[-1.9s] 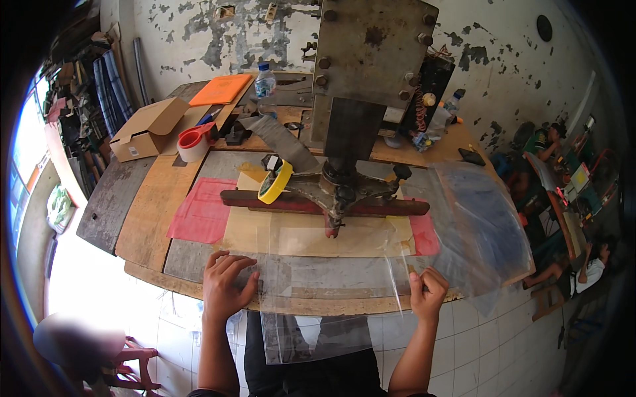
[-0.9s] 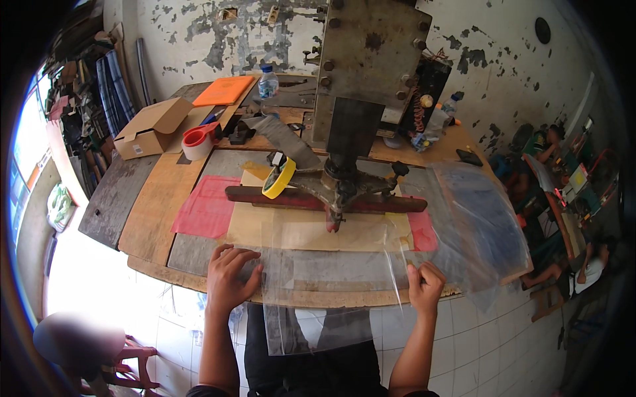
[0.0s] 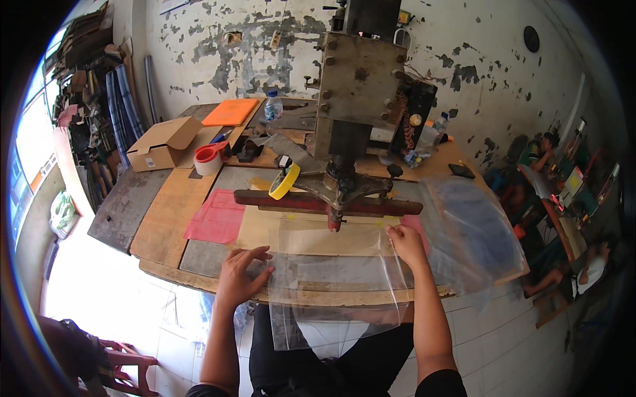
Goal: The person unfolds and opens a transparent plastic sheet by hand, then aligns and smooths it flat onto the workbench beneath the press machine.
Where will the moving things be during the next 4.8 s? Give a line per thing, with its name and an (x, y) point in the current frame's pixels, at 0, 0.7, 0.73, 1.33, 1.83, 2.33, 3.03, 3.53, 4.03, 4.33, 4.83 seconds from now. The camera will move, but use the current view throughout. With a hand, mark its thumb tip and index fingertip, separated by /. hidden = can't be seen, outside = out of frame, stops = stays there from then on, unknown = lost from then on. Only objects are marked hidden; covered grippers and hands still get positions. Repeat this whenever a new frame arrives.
transparent plastic sheet: (336, 281) (352, 289) (352, 289) (342, 302) (337, 301) (336, 305) stops
left hand: (269, 270)/(266, 248) (276, 272)/(271, 244) (279, 271)/(271, 240) (278, 261)/(278, 253) (276, 258)/(276, 245) (275, 255)/(281, 253) (273, 254)/(278, 247) (270, 255)/(274, 247) (264, 260)/(266, 250) stops
right hand: (388, 228)/(392, 233) (425, 261)/(421, 261) (425, 262)/(421, 263) (411, 259)/(407, 258) (408, 255)/(405, 252) (408, 254)/(405, 250) (408, 255)/(405, 249) (416, 259)/(403, 248) (382, 276)/(388, 262) (384, 279)/(391, 267) (390, 274)/(394, 264)

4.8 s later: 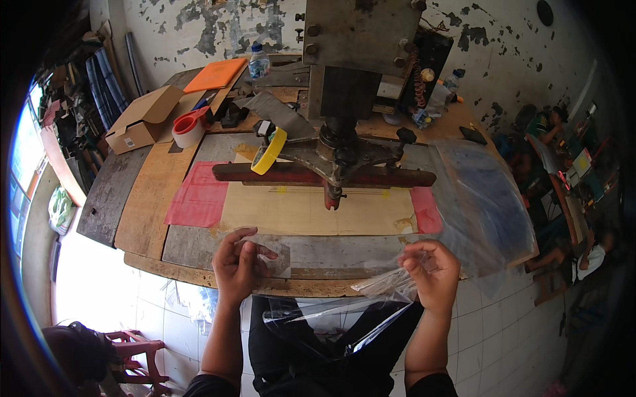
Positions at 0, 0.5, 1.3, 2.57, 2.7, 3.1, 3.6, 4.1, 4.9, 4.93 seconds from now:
transparent plastic sheet: (334, 300) (333, 290) (332, 273) (336, 268) (337, 268) (331, 266) stops
left hand: (250, 243)/(252, 229) (257, 235)/(255, 223) (269, 218)/(271, 210) (276, 238)/(270, 206) stops
right hand: (400, 263)/(406, 250) (408, 234)/(410, 229) (384, 210)/(385, 204) (383, 228)/(385, 208) unknown

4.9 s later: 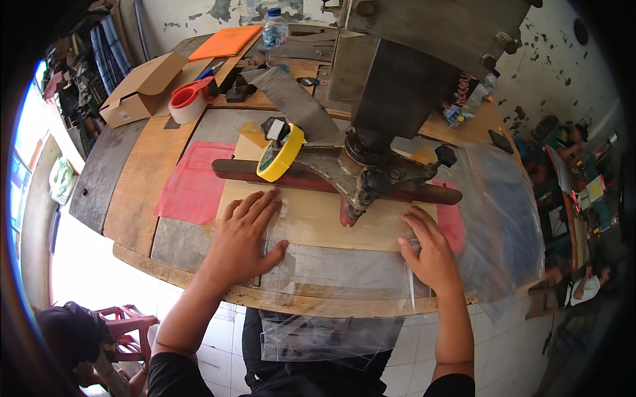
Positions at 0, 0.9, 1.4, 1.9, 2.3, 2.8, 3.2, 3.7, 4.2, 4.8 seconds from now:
left hand: (281, 245)/(275, 202) (280, 246)/(276, 201) (280, 243)/(275, 200) (260, 261)/(256, 235) (259, 259)/(252, 239) (259, 258)/(252, 240) unknown
right hand: (402, 241)/(407, 218) (401, 240)/(407, 217) (401, 241)/(407, 217) (415, 259)/(422, 238) (420, 258)/(427, 241) (420, 259)/(427, 242) (423, 261)/(430, 247) (425, 260)/(430, 251) (426, 261)/(429, 253) (424, 256)/(432, 246)

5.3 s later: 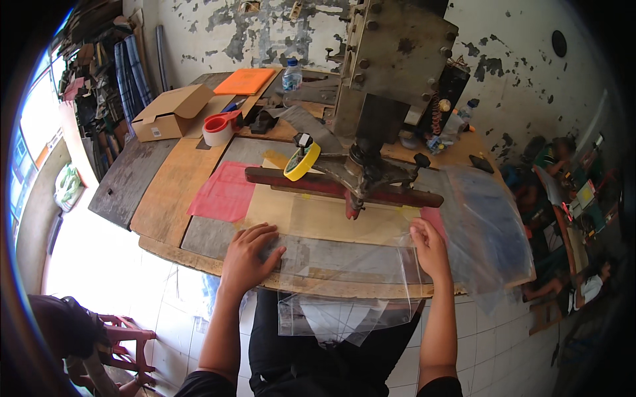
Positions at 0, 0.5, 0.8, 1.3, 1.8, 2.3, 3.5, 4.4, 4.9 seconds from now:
transparent plastic sheet: (350, 270) (349, 271) (352, 288) (345, 281) (343, 279) (342, 278) (344, 279) stops
left hand: (280, 250)/(275, 237) (280, 251)/(275, 237) (284, 252)/(279, 235) (283, 234)/(281, 224) (279, 234)/(266, 210) (278, 236)/(265, 211) (280, 239)/(265, 211) (283, 241)/(271, 213) (285, 242)/(273, 215)
right hand: (412, 230)/(413, 222) (410, 223)/(408, 220) (421, 251)/(415, 248) (412, 247)/(412, 241) (410, 254)/(411, 244) (409, 258)/(408, 242) (414, 257)/(415, 239) (418, 250)/(418, 242) (418, 250)/(417, 244)

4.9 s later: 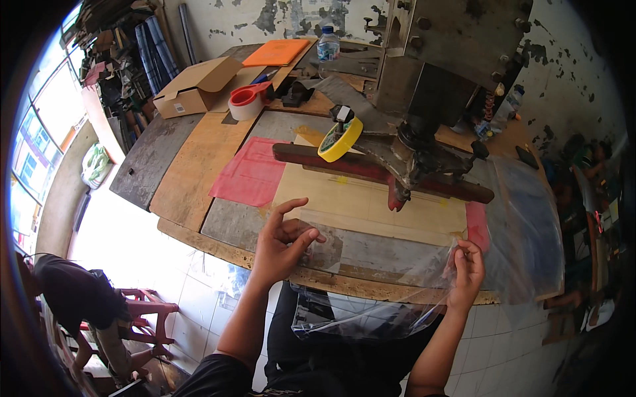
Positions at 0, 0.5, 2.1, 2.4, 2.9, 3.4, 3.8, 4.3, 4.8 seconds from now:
transparent plastic sheet: (378, 282) (374, 280) (367, 272) (370, 277) (394, 304) (379, 311) (375, 313) (378, 317) (381, 309)
left hand: (315, 233)/(303, 201) (313, 227)/(298, 195) (297, 218)/(283, 192) (373, 316)/(376, 291) (400, 334)/(406, 284) (377, 330)/(389, 293) (373, 328)/(375, 320) (384, 315)/(378, 307) (383, 317)/(377, 308)
right hand: (459, 251)/(459, 244) (461, 253)/(459, 241) (440, 263)/(443, 234) (435, 275)/(441, 251) (406, 325)/(446, 294) (409, 338)/(426, 296) (421, 333)/(426, 316) (417, 339)/(420, 322) (407, 340)/(417, 299)

